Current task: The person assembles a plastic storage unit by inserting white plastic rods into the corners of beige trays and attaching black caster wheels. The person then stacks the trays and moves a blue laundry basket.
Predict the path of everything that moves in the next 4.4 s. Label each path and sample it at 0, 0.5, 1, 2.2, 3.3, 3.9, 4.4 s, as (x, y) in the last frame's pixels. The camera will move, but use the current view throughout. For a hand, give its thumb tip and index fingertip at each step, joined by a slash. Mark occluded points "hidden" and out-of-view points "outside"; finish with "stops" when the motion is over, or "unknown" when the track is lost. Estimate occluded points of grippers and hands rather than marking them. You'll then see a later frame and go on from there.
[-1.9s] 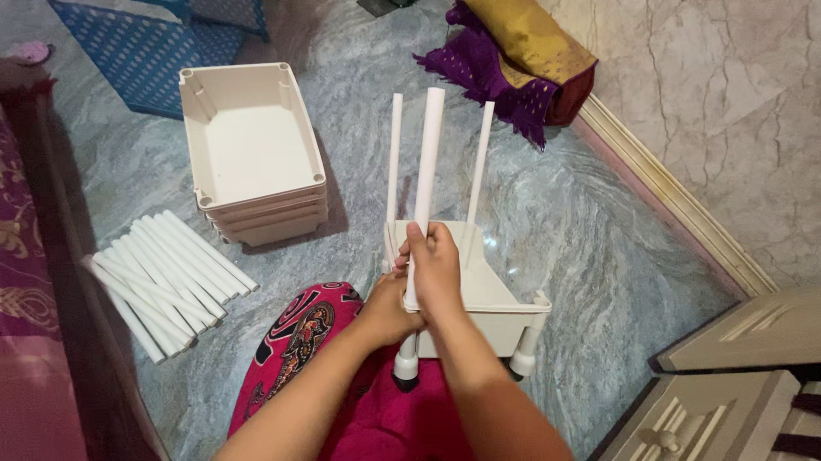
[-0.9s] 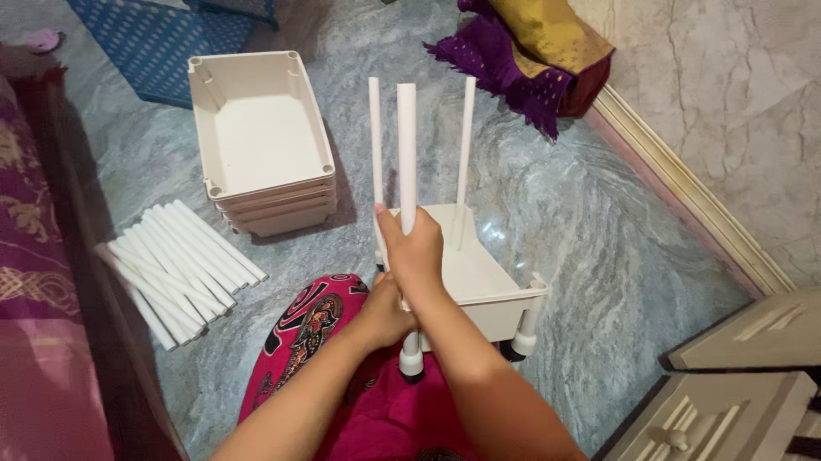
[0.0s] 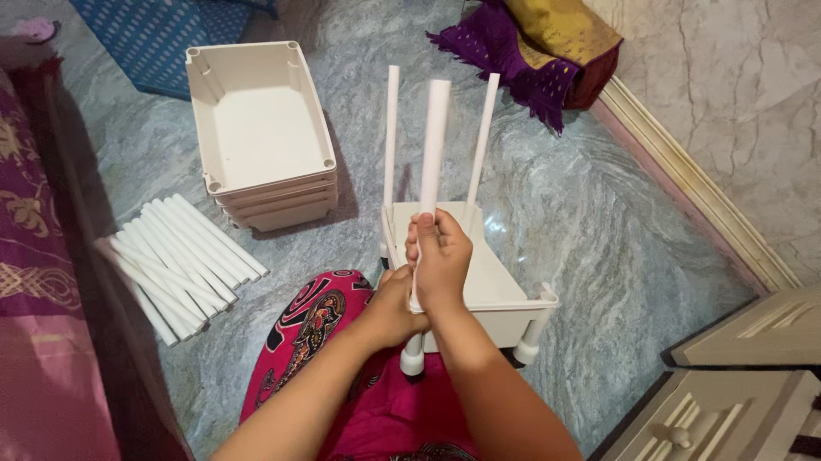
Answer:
beige tray with caster wheels: (477, 277) (468, 275) (473, 276) (471, 273) (456, 265) (460, 274) (464, 271)
white plastic rod: (430, 192) (423, 190) (414, 190) (415, 193) (404, 190) (405, 195) (406, 197)
left hand: (437, 318)/(433, 276) (440, 317)/(437, 286) (439, 321)/(434, 302) (435, 317)/(427, 295) (426, 298)/(420, 273) (427, 300)/(422, 277) (433, 321)/(427, 304)
right hand: (422, 216)/(412, 223) (400, 222)/(402, 235) (402, 222)/(405, 233) (393, 224)/(405, 245) (394, 221)/(395, 226) (392, 230)/(401, 232) (403, 220)/(399, 239)

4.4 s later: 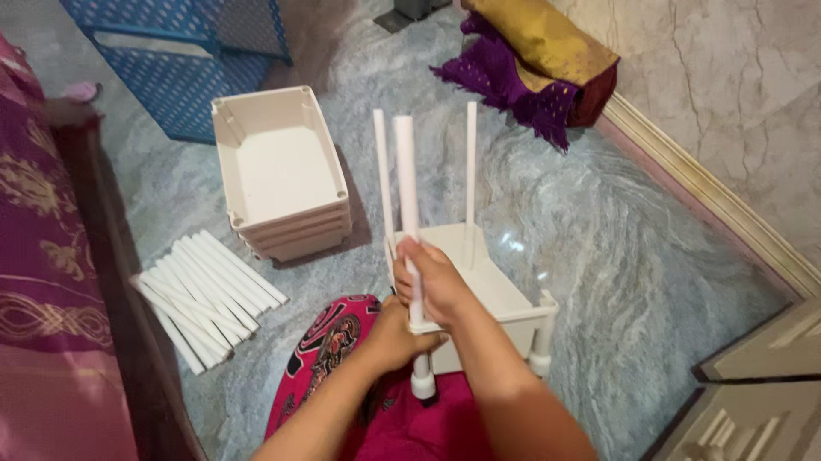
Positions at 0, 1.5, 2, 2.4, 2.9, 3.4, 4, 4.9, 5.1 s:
beige tray with caster wheels: (472, 289) (475, 293) (479, 292) (488, 295) (491, 295) (497, 293) (502, 297) (504, 284) (504, 284)
white plastic rod: (410, 220) (417, 218) (410, 213) (428, 214) (418, 210) (426, 206) (434, 210) (273, 252) (240, 276)
left hand: (444, 341)/(437, 324) (443, 327)/(439, 306) (439, 337)/(435, 315) (444, 341)/(440, 301) (441, 340)/(436, 302) (442, 341)/(439, 302) (444, 342)/(432, 311) (305, 313)/(282, 295) (276, 320)/(268, 316)
right hand: (408, 242)/(406, 261) (407, 251)/(410, 255) (412, 233)/(402, 247) (411, 238)/(407, 248) (409, 241)/(414, 242) (434, 228)/(412, 238) (454, 203)/(424, 232) (285, 285)/(287, 263) (271, 309)/(261, 287)

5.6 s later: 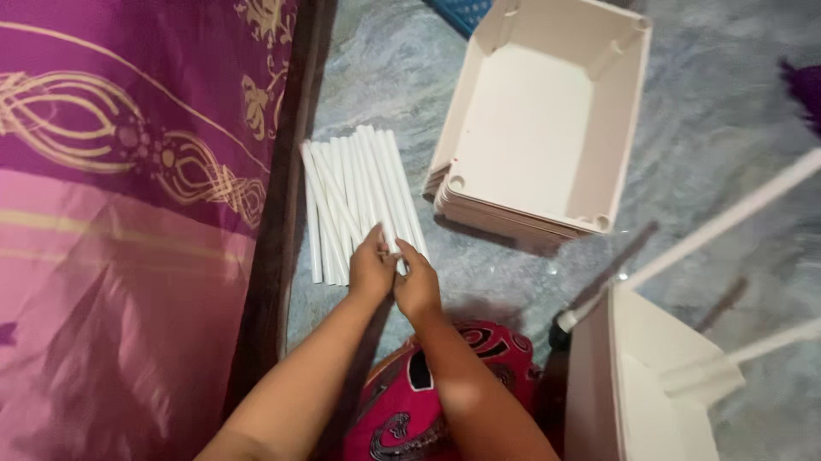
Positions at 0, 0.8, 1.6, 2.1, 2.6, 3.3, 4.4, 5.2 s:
beige tray with caster wheels: (652, 384) (652, 384) (659, 403) (599, 350) (602, 335) (608, 342) (595, 323) (586, 308)
white plastic rod: (725, 220) (725, 220) (725, 220) (725, 220) (725, 220) (771, 392) (729, 385) (715, 412)
left hand: (395, 256)/(379, 229) (408, 262)/(411, 234) (542, 327)/(552, 315) (597, 355)/(588, 283) (601, 440)/(588, 401) outside/(618, 457) outside/(583, 436) (572, 454)/(577, 426)
right hand: (395, 269)/(398, 237) (421, 263)/(425, 249) (647, 360)/(644, 348) (645, 411)/(657, 383) (668, 452)/(702, 414) (709, 453)/outside outside/(699, 434) outside/(720, 456)

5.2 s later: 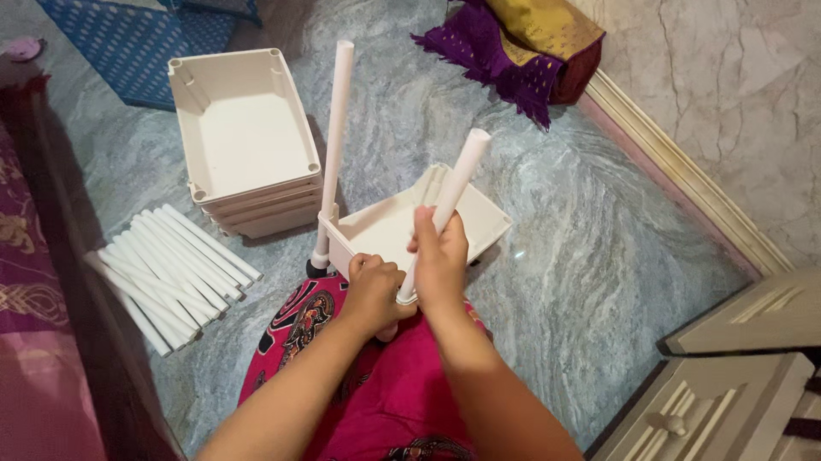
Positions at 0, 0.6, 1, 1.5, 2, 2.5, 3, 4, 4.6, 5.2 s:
beige tray with caster wheels: (408, 233) (414, 241) (416, 240) (418, 235) (414, 236) (414, 234) (415, 232) (440, 178) (432, 151) (430, 151)
white plastic rod: (443, 215) (439, 220) (435, 224) (433, 212) (421, 211) (428, 215) (426, 211) (425, 105) (432, 96) (414, 155)
left hand: (412, 309)/(403, 290) (408, 316)/(405, 297) (408, 317)/(406, 297) (413, 309)/(405, 288) (416, 304)/(404, 290) (406, 313)/(403, 296) (411, 311)/(413, 286) (422, 235)/(419, 222) (423, 232)/(419, 211) (415, 249)/(414, 231)
right hand: (425, 208)/(421, 221) (421, 219)/(427, 222) (427, 243)/(434, 254) (406, 233)/(410, 236) (400, 240)/(403, 232) (413, 251)/(404, 246) (396, 249)/(415, 260) (430, 141)/(416, 144) (444, 120)/(422, 147) (419, 156)/(399, 169)

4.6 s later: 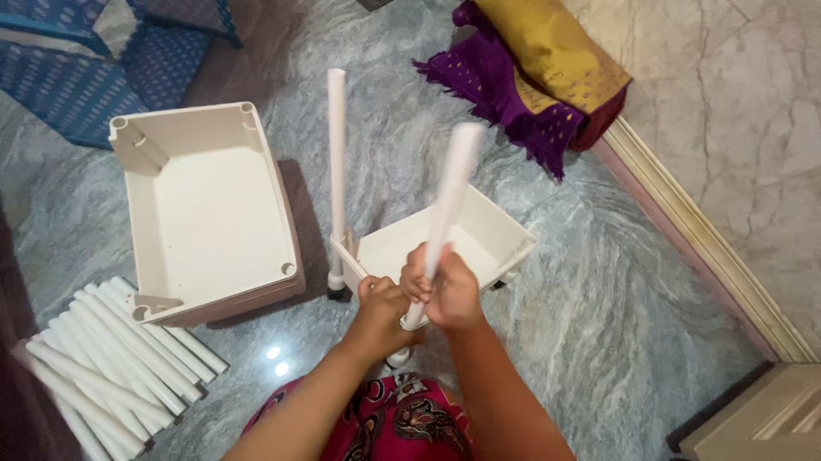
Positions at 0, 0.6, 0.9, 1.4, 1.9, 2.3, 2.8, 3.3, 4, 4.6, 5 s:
beige tray with caster wheels: (434, 254) (431, 253) (431, 253) (431, 253) (431, 253) (431, 253) (431, 253) (439, 291) (424, 355) (417, 361) (428, 366)
white plastic rod: (440, 224) (413, 255) (320, 275) (155, 330) (153, 333) (166, 324) hidden hidden hidden hidden hidden
white plastic rod: (337, 156) (337, 156) (337, 156) (337, 156) (337, 156) (337, 156) (416, 192) (453, 182) (441, 181) (413, 178) (408, 185)
left hand: (419, 340)/(415, 315) (407, 345)/(407, 323) (327, 360)/(337, 328) (209, 380)/(194, 369) (210, 375)/(182, 369) (203, 373)/(192, 361) (335, 350)/(341, 342) (404, 345)/(372, 281) (435, 397)/(398, 366) (427, 398)/(388, 373) (427, 403)/(390, 376)
right hand: (452, 239)/(423, 274) (417, 264)/(393, 278) (327, 324)/(310, 314) (210, 376)/(196, 353) (212, 378)/(210, 365) (230, 359)/(232, 354) (368, 218)/(371, 218) (430, 233)/(409, 252) (458, 272)/(432, 315) (426, 261)/(404, 292) (407, 283)/(405, 279)

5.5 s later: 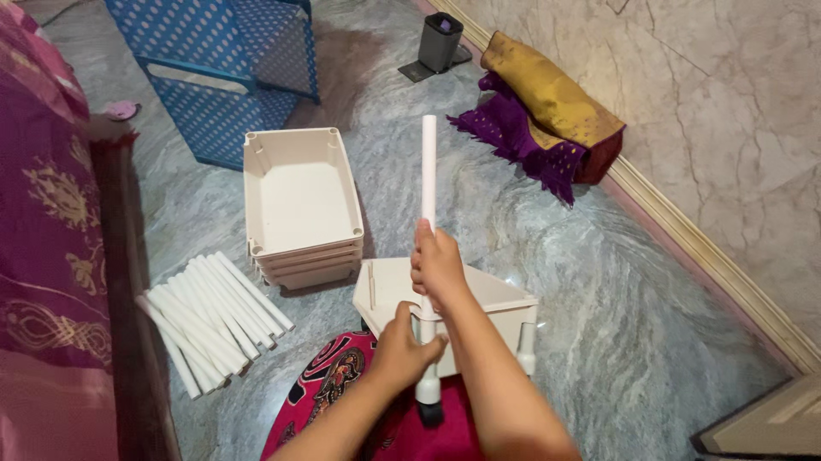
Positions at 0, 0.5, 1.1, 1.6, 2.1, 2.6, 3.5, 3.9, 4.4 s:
beige tray with caster wheels: (446, 310) (448, 309) (454, 312) (449, 312) (456, 311) (455, 301) (456, 272) (471, 279) (441, 255)
white plastic rod: (428, 211) (443, 207) (446, 215) (446, 221) (464, 220) (453, 206) (472, 171) (487, 171) (492, 175)
left hand: (444, 338)/(420, 317) (441, 336)/(419, 314) (439, 341)/(418, 317) (437, 345)/(416, 318) (442, 354)/(425, 322) (447, 339)/(428, 311) (454, 311)/(432, 282) (462, 314)/(444, 284) (460, 313)/(443, 287)
right hand: (426, 223)/(420, 249) (431, 209)/(427, 226) (434, 219)/(432, 232) (468, 223)/(431, 244) (478, 222)/(455, 254) (467, 214)/(443, 242) (488, 195)/(457, 209) (488, 199)/(465, 218) (498, 191)/(473, 208)

